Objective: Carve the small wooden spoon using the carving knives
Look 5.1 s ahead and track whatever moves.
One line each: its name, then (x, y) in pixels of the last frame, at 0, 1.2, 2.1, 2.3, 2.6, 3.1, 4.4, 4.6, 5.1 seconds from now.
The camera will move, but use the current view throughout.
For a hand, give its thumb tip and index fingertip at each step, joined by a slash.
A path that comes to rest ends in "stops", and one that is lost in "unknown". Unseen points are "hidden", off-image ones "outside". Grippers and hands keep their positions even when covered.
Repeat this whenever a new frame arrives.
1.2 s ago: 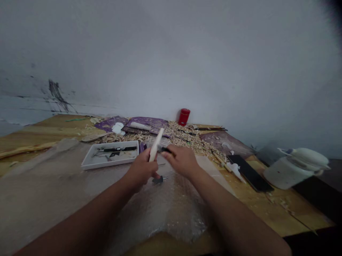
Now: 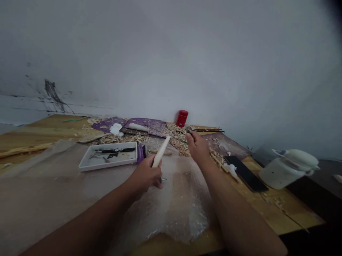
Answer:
small wooden spoon: (161, 151) (145, 140) (160, 147) stops
yellow-handled carving knife: (190, 133) (193, 158) stops
left hand: (163, 175)/(160, 168) (156, 151)/(153, 150) (164, 164)/(162, 161) (162, 164)/(161, 161) (162, 168)/(159, 166) (162, 170)/(161, 165) (162, 169)/(159, 164) (163, 170)/(158, 166) (163, 169)/(160, 165)
right hand: (187, 134)/(187, 138) (155, 173)/(156, 171) (166, 153)/(165, 157) (162, 158)/(161, 163) (165, 154)/(166, 158) (162, 158)/(161, 163) (163, 153)/(168, 164) (167, 149)/(170, 159) (163, 155)/(169, 165)

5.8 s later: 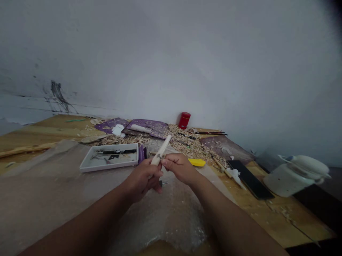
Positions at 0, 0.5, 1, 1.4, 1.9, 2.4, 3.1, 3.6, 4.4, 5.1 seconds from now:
small wooden spoon: (161, 151) (161, 153) (156, 149) (141, 138) (149, 142) (162, 153) (159, 152) (162, 153) (185, 210) (185, 212)
gray grinding stone bit: (160, 183) (160, 183) (160, 183) (160, 183) (158, 174) (164, 154) (162, 155) (182, 141) (162, 184) (162, 184)
thin metal rotary bit: (161, 158) (168, 151) hidden hidden hidden hidden hidden (169, 169) stops
left hand: (162, 173)/(159, 173) (163, 174)/(159, 174) (164, 164)/(161, 167) (147, 147)/(149, 154) (156, 153)/(154, 157) (163, 171)/(163, 168) (160, 172)/(162, 166) (160, 172)/(158, 167) (170, 228)/(170, 219) (168, 228)/(169, 222)
right hand: (165, 159)/(169, 169) (167, 156)/(172, 166) (171, 152)/(171, 159) (167, 163)/(169, 166) (160, 178)/(159, 174) (165, 159)/(165, 154) (166, 158)/(166, 153) (180, 144)/(181, 143) (165, 167)/(162, 167) (210, 162)/(207, 161)

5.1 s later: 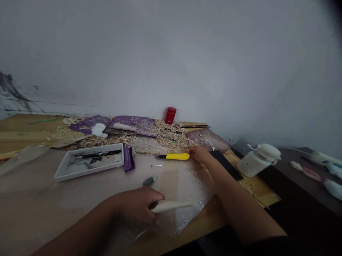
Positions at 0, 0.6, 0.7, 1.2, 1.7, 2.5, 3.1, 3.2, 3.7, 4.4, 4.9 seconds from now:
small wooden spoon: (170, 206) (168, 207) (169, 207) (169, 208) (169, 209) (152, 156) (140, 153) (137, 152) (141, 151) (176, 216) (176, 219)
thin metal rotary bit: (156, 166) (156, 166) (156, 166) (156, 166) (146, 166) (147, 160) (148, 156) (149, 156) (148, 156) (155, 166) (154, 166)
left hand: (154, 222)/(155, 217) (154, 225)/(155, 218) (153, 225)/(155, 219) (152, 224)/(153, 218) (154, 229)/(156, 221) (155, 173)/(153, 171) (149, 169)/(147, 163) (148, 166)/(147, 162) (146, 167)/(144, 164) (158, 232)/(160, 225) (159, 236)/(160, 227)
right hand: (193, 155)/(191, 155) (184, 153)/(181, 154) (199, 151)/(198, 153) (189, 152)/(188, 153) (142, 161)/(142, 163) (151, 158)/(150, 157) (145, 159)/(148, 157) (146, 158)/(149, 156) (150, 161)/(151, 160) (155, 156)/(152, 156) (158, 163)/(155, 165)

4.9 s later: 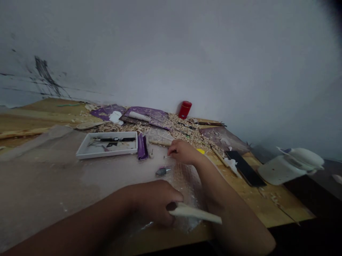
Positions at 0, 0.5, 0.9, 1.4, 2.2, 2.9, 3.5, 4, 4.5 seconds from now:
small wooden spoon: (191, 213) (192, 213) (193, 213) (192, 205) (168, 146) (153, 136) (152, 137) (162, 143) (161, 148)
gray grinding stone bit: (161, 172) (161, 172) (161, 172) (161, 172) hidden hidden (169, 147) (160, 149) (169, 137)
thin metal rotary bit: (167, 157) (164, 164) (165, 167) hidden hidden hidden (167, 165) stops
left hand: (172, 226)/(174, 217) (172, 224)/(173, 217) (173, 225)/(175, 218) (174, 223)/(172, 210) (173, 162)/(169, 162) (162, 149)/(159, 154) (161, 152)/(157, 153) (165, 160)/(166, 155) (162, 166)/(162, 159)
right hand: (172, 155)/(169, 156) (166, 166)/(165, 166) (168, 170)/(167, 167) (161, 156)/(156, 148) (171, 154)/(172, 153) (164, 169)/(160, 170) (169, 152)/(169, 147) (161, 153)/(158, 147) (167, 144)/(166, 138)

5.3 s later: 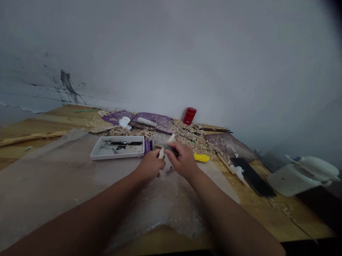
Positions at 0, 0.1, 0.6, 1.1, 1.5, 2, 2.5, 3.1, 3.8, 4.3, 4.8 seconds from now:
gray grinding stone bit: (168, 147) (166, 150) (176, 140) (168, 149) (170, 144) (175, 141) (169, 146) (164, 152) (172, 146) (166, 150) (179, 139)
left hand: (164, 166)/(166, 161) (164, 166)/(166, 161) (164, 167)/(166, 162) (163, 166)/(166, 161) (163, 165)/(167, 161) (170, 159)/(167, 160) (164, 155)/(163, 155) (163, 156)/(162, 157) (169, 152)/(170, 147) (167, 155)/(170, 151) (161, 156)/(167, 149)
right hand: (169, 150)/(167, 145) (168, 152)/(166, 146) (173, 146)/(172, 141) (169, 151)/(167, 146) (171, 148)/(170, 143) (173, 147)/(173, 142) (170, 150)/(169, 146) (167, 155)/(165, 150) (172, 151)/(171, 145) (169, 153)/(166, 147) (176, 145)/(175, 140)

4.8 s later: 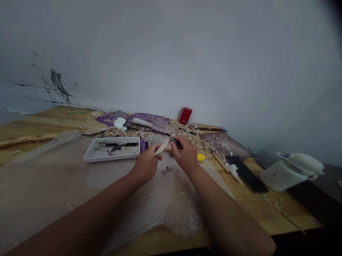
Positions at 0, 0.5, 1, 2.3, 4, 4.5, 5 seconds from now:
gray grinding stone bit: (174, 139) (163, 148) (164, 148) (175, 139) (174, 138) (167, 144) (167, 143)
left hand: (156, 157)/(163, 150) (162, 157)/(165, 153) (161, 159)/(163, 154) (165, 155)/(164, 151) (168, 161)/(165, 163) (170, 159)/(164, 161) (168, 160)/(163, 160)
right hand: (171, 145)/(170, 140) (165, 152)/(163, 146) (165, 151)/(164, 145) (173, 144)/(174, 136) (170, 147)/(168, 139) (168, 148)/(166, 141) (170, 146)/(168, 139)

